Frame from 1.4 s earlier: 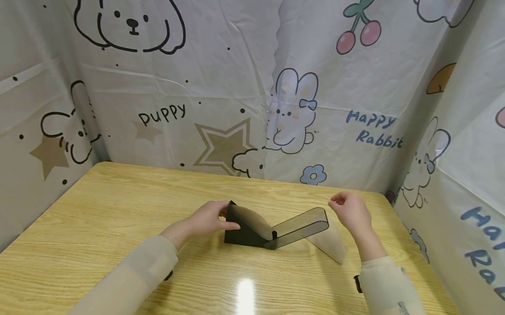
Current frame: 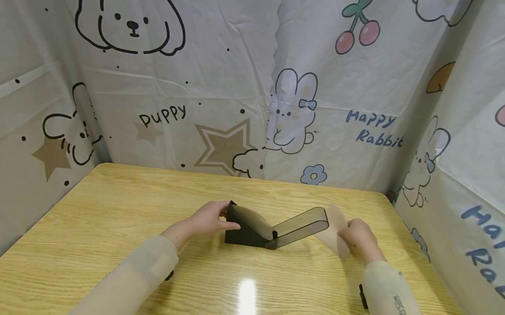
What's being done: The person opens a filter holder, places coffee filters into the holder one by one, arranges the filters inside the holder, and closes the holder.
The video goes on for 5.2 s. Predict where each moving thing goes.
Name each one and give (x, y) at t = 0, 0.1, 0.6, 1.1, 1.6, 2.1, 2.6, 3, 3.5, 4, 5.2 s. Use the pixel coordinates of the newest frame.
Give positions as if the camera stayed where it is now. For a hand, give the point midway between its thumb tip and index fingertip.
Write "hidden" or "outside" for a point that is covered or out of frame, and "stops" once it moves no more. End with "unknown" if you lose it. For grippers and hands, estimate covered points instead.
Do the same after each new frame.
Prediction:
brown paper coffee filter: (332, 231) (333, 230) (337, 220) (334, 207) (329, 193) (324, 185) (317, 179) (298, 182) (277, 193) (269, 198) (261, 209)
right hand: (334, 228) (335, 227) (337, 216) (335, 202) (332, 193) (327, 185) (320, 180) (303, 184) (283, 194) (277, 200) (266, 209)

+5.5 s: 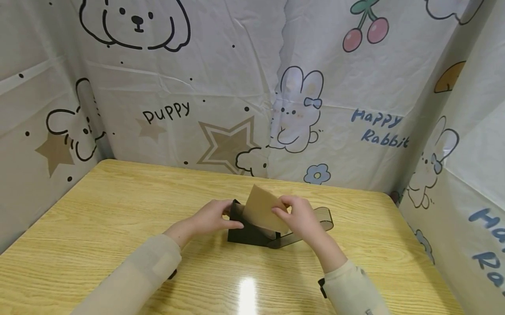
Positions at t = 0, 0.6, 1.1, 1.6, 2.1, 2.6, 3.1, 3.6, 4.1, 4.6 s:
brown paper coffee filter: (264, 210) (260, 214) (257, 216) (254, 217) (253, 217) hidden hidden hidden hidden hidden
right hand: (269, 211) (265, 216) (261, 219) (258, 221) (257, 223) (268, 215) (297, 216) (304, 220) (300, 213) (282, 209)

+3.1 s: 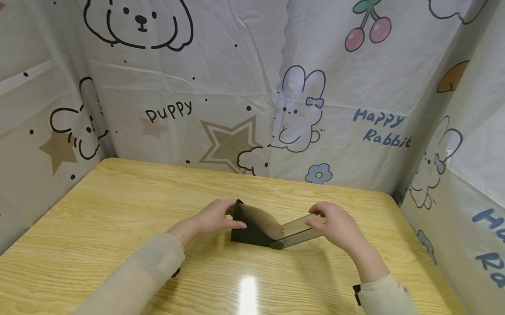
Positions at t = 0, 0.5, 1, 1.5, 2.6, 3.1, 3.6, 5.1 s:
right hand: (299, 215) (305, 219) (301, 212) (284, 208) (274, 218) (274, 217) (273, 220) (267, 221)

